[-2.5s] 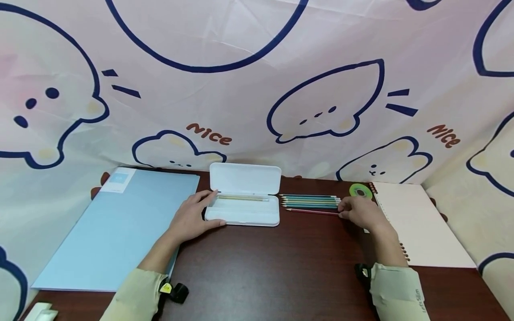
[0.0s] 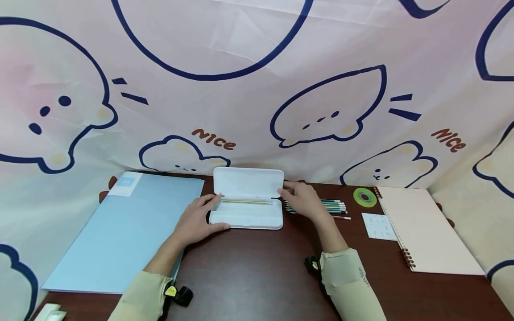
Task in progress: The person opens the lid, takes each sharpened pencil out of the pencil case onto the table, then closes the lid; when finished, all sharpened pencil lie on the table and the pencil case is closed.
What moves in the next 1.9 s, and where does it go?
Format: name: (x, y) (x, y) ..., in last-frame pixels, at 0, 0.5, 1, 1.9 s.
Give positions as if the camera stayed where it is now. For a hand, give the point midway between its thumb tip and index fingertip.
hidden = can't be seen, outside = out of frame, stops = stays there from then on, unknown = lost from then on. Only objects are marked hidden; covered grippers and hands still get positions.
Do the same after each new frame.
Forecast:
white pencil case: (247, 201) (246, 206) (245, 210) (246, 211)
right hand: (275, 186) (273, 185) (264, 207) (261, 209)

